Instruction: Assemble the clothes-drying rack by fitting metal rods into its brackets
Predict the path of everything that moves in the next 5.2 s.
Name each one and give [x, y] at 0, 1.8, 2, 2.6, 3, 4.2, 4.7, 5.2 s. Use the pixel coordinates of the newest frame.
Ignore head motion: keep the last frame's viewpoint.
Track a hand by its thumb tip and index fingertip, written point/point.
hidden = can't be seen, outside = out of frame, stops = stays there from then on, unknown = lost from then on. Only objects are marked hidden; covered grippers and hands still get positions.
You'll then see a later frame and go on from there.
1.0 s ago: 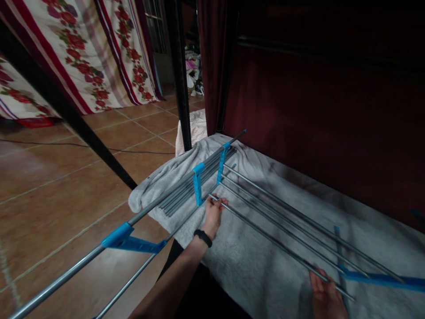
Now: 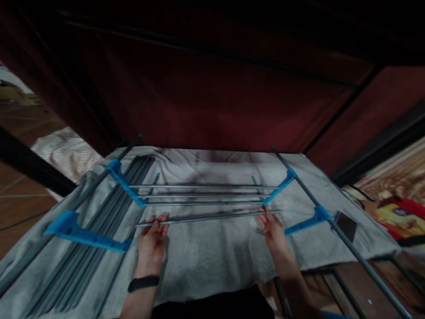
silver metal rod: [210, 217] [219, 222] [224, 223] [225, 221] [227, 221] [213, 220] [202, 218] [117, 201]
left hand: [159, 223]/[154, 220] [162, 224]/[156, 223] [155, 229]/[143, 223] [156, 235]/[160, 219] [159, 234]/[165, 218] [151, 224]/[138, 223] [176, 220]/[175, 216] [220, 222]/[219, 211]

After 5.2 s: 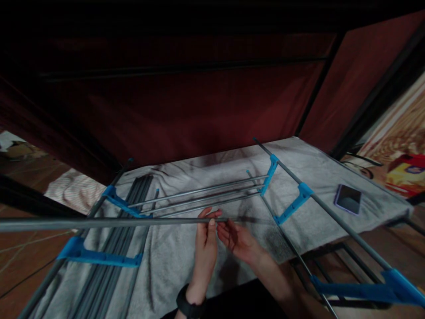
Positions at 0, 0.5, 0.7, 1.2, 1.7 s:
silver metal rod: [113, 222] [249, 189] [221, 215] [203, 225] [209, 222]
left hand: [210, 221]/[209, 211] [193, 220]/[198, 211] [189, 228]/[199, 216] [187, 239]/[198, 225] [180, 239]/[188, 228]
right hand: [227, 221]/[224, 221] [236, 220]/[234, 217] [243, 215]/[242, 214] [248, 212]/[251, 212] [252, 204]/[255, 206]

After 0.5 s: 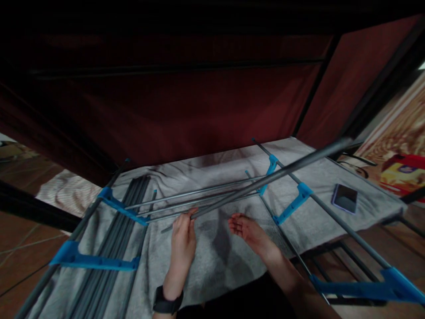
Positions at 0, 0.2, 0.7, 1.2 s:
silver metal rod: [249, 189] [220, 215] [202, 226] [208, 223]
left hand: [192, 221]/[198, 212] [188, 229]/[199, 217] [186, 240]/[197, 226] [179, 241]/[187, 229]
right hand: [236, 220]/[234, 218] [243, 215]/[242, 215] [247, 212]/[250, 212] [251, 204]/[254, 207]

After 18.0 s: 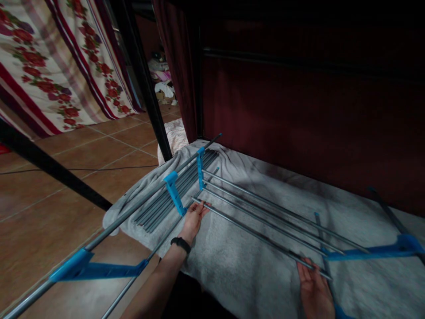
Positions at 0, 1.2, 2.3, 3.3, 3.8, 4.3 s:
silver metal rod: [256, 235] [258, 235] [247, 228] [244, 221] [242, 219] hidden

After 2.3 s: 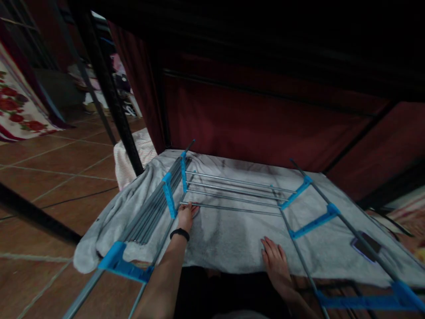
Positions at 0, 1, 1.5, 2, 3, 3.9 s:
right hand: [262, 252]/[260, 242] [263, 247]/[260, 237] stops

